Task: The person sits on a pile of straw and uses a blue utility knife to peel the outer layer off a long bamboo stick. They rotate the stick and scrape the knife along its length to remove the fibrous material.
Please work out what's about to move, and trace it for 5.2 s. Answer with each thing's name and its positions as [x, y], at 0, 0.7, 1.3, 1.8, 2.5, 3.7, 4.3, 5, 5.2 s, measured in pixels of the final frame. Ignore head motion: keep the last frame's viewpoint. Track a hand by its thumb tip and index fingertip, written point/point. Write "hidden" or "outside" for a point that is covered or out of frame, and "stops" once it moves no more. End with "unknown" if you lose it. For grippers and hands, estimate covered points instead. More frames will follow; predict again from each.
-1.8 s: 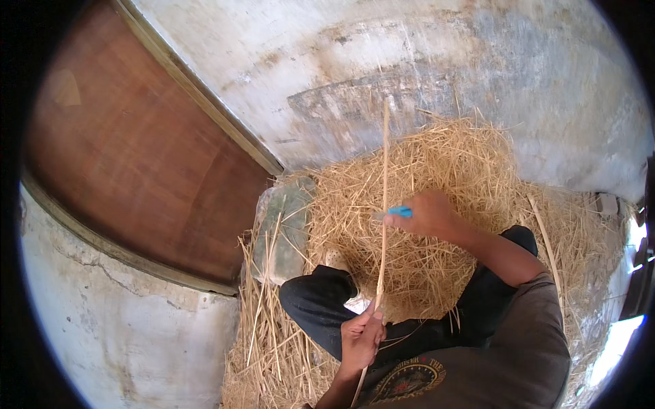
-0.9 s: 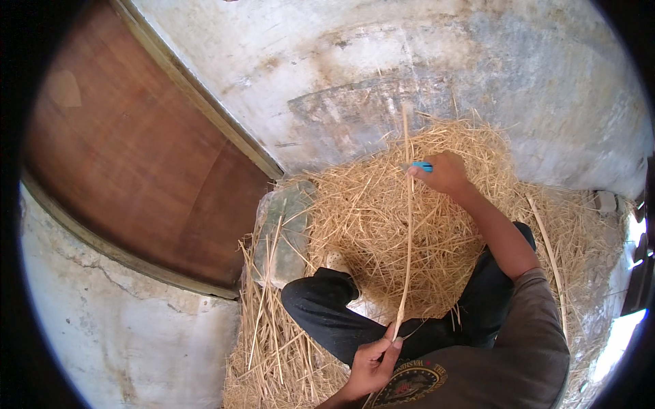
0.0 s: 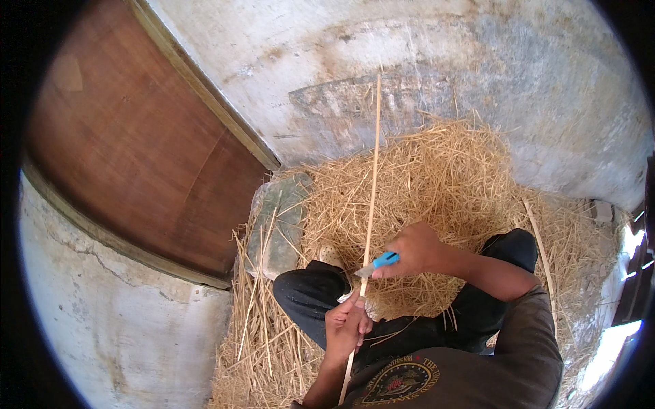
blue utility knife: [382, 262] [391, 252] [398, 225] [434, 172] [454, 140] [391, 227] [399, 214] [418, 190] [423, 183]
thin bamboo strip: [368, 240] [383, 237] [380, 241] [402, 250] [377, 254] [373, 251] [380, 263] [404, 269] [355, 264]
left hand: [360, 302]/[367, 285] [375, 302]/[380, 285] [369, 308]/[378, 292] [378, 335]/[388, 320] [347, 362]/[354, 350] [365, 322]/[368, 302] [368, 340]/[376, 326] [356, 378]/[359, 389] [349, 343]/[351, 328]
right hand: [377, 275]/[401, 255] [385, 262]/[411, 246] [389, 229]/[415, 220] [420, 182]/[445, 179] [439, 130]/[459, 156] [381, 244]/[407, 230] [390, 220]/[415, 210] [462, 126]/[478, 150] [406, 181]/[432, 197]

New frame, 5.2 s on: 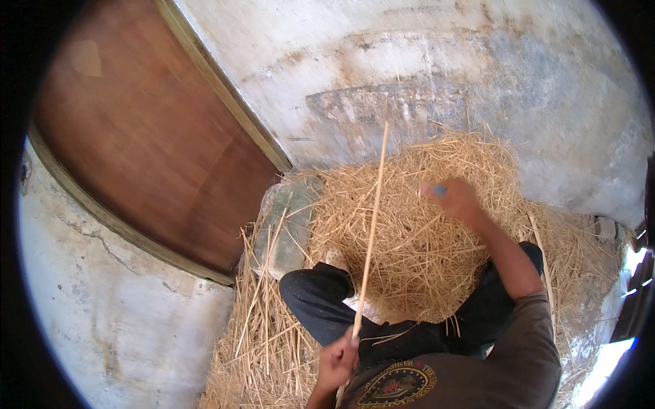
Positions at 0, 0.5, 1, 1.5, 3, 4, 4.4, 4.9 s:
blue utility knife: [438, 190] [403, 248] [406, 231] [467, 159] [402, 232] [393, 259] [406, 229] [423, 193]
thin bamboo strip: [367, 264] [392, 247] [386, 249] [424, 270] [389, 268] [384, 264] [387, 269] [402, 272]
left hand: [355, 341]/[358, 327] [376, 315]/[385, 301] [373, 322]/[380, 307] [385, 356]/[392, 341] [379, 325]/[380, 318] [374, 331]/[377, 319] [382, 332]/[380, 312] [387, 351]/[388, 331]
right hand: [422, 187]/[445, 205] [394, 266]/[419, 252] [393, 249]/[420, 238] [456, 150]/[469, 172] [392, 241]/[420, 240] [384, 272]/[407, 258] [395, 241]/[422, 234] [411, 197]/[438, 203]

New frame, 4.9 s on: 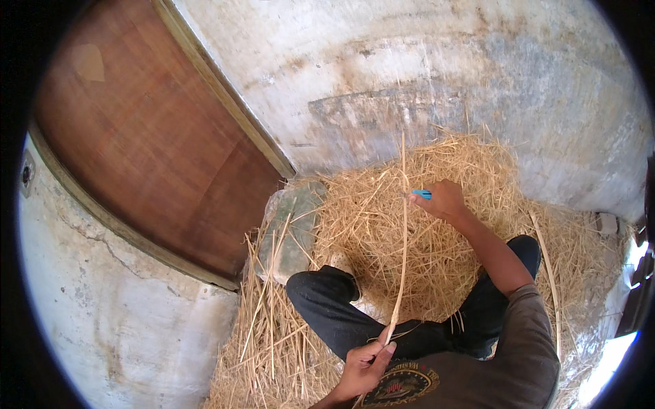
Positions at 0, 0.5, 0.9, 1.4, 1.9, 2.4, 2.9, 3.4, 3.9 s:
blue utility knife: [421, 194] [451, 153] [435, 190] [400, 254] [405, 256] [412, 241] [402, 249] [404, 251] [443, 169]
thin bamboo strip: [403, 271] [420, 259] [363, 294] [374, 247] [390, 243] [397, 252] [391, 259] [393, 258] [414, 260]
left hand: [392, 348]/[391, 329] [386, 362]/[383, 372] [344, 367]/[351, 373] [367, 296]/[373, 282] [382, 291]/[386, 277] [389, 320]/[391, 302] [380, 319]/[388, 301] [379, 323]/[388, 304] [385, 352]/[393, 332]
right hand: [409, 199]/[436, 204] [440, 150]/[459, 168] [476, 137]/[481, 159] [395, 271]/[419, 254] [397, 265]/[422, 251] [397, 259]/[421, 252] [393, 260]/[419, 251] [393, 263]/[419, 250] [428, 173]/[453, 183]

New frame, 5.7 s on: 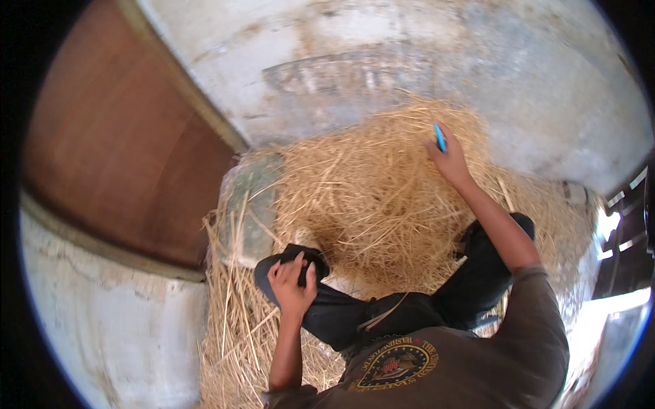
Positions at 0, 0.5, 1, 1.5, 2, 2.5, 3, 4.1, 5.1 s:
blue utility knife: [439, 136] [519, 270] [490, 298] [520, 266] [506, 265] [513, 266] [582, 169] hidden [476, 154]
wide bamboo slat: hidden [516, 259] [516, 259] [516, 259] [517, 243] [523, 247] [595, 159] [376, 32] [395, 215]
left hand: [311, 269]/[305, 257] [399, 286]/[393, 272] [320, 242]/[311, 230] [279, 254]/[264, 258] [273, 266]/[261, 271] [280, 260]/[267, 268] [317, 220]/[308, 211] outside [280, 268]/[296, 249]
right hand: [426, 148]/[432, 136] [504, 266]/[501, 266] [485, 302]/[488, 307] [511, 269]/[514, 274] [499, 263]/[506, 269] [508, 265]/[510, 273] [571, 169]/[571, 182] [636, 150]/[632, 164] [454, 147]/[450, 167]

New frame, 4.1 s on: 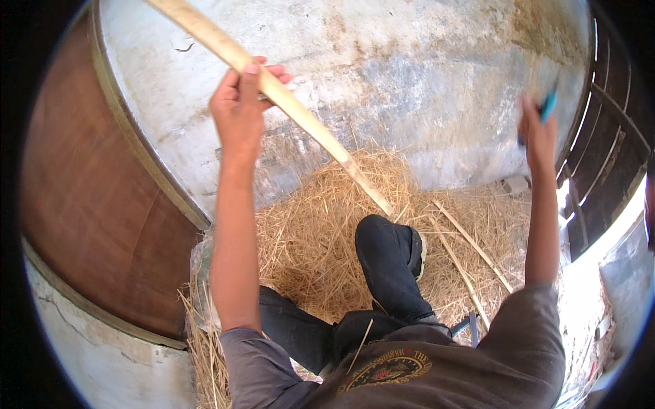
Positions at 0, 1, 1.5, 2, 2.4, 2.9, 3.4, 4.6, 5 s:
blue utility knife: [548, 106] [382, 172] [347, 172] [344, 208] [343, 221] [347, 213] [394, 149] [337, 240] [340, 219]
wide bamboo slat: [292, 107] [310, 209] [317, 197] [340, 177] [344, 198] [346, 213] [358, 215] [334, 208] [338, 211]
left hand: [257, 64]/[268, 61] [252, 285]/[263, 272] [316, 236]/[309, 221] [335, 226]/[339, 226] [339, 246]/[341, 245] [342, 262]/[343, 260] [347, 279]/[354, 274] [334, 263]/[336, 260] [337, 269]/[336, 267]
right hand: [524, 104]/[524, 117] [364, 172]/[364, 188] [334, 179]/[339, 193] [339, 213]/[365, 214] [340, 231]/[364, 220] [342, 218]/[363, 207] [380, 148]/[399, 166] [335, 243]/[358, 233] [336, 225]/[359, 220]

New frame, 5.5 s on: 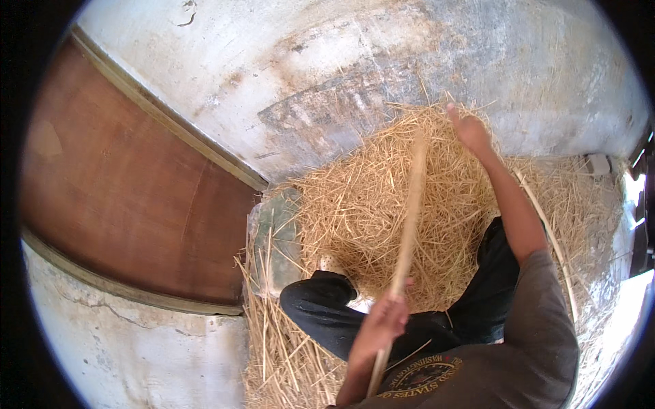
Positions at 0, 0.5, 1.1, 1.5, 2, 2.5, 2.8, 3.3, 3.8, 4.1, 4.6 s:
blue utility knife: [392, 231] [391, 248] [396, 216] [397, 208] [454, 116] [386, 244] [390, 224] [410, 160] [399, 200] [385, 241] [409, 169]
wide bamboo slat: [403, 266] [368, 260] [378, 260] [378, 258] [413, 274] [360, 249] [371, 249] [387, 257] [364, 258] [360, 255] [376, 249]
left hand: [399, 298]/[407, 283] [361, 278]/[381, 269] [368, 280]/[390, 277] [369, 279]/[391, 276] [385, 309]/[405, 312] [349, 268]/[368, 277] [361, 271]/[378, 282] [379, 280]/[390, 292] [364, 283]/[375, 293] [361, 277]/[372, 288] [375, 287]/[386, 298]
right hand: [440, 112]/[456, 141] [386, 268]/[411, 243] [391, 239]/[418, 215] [393, 228]/[417, 197] [437, 117]/[459, 133] [383, 257]/[410, 235] [382, 239]/[413, 223] [394, 176]/[425, 173] [391, 210]/[424, 205] [381, 258]/[410, 235] [400, 170]/[432, 180]

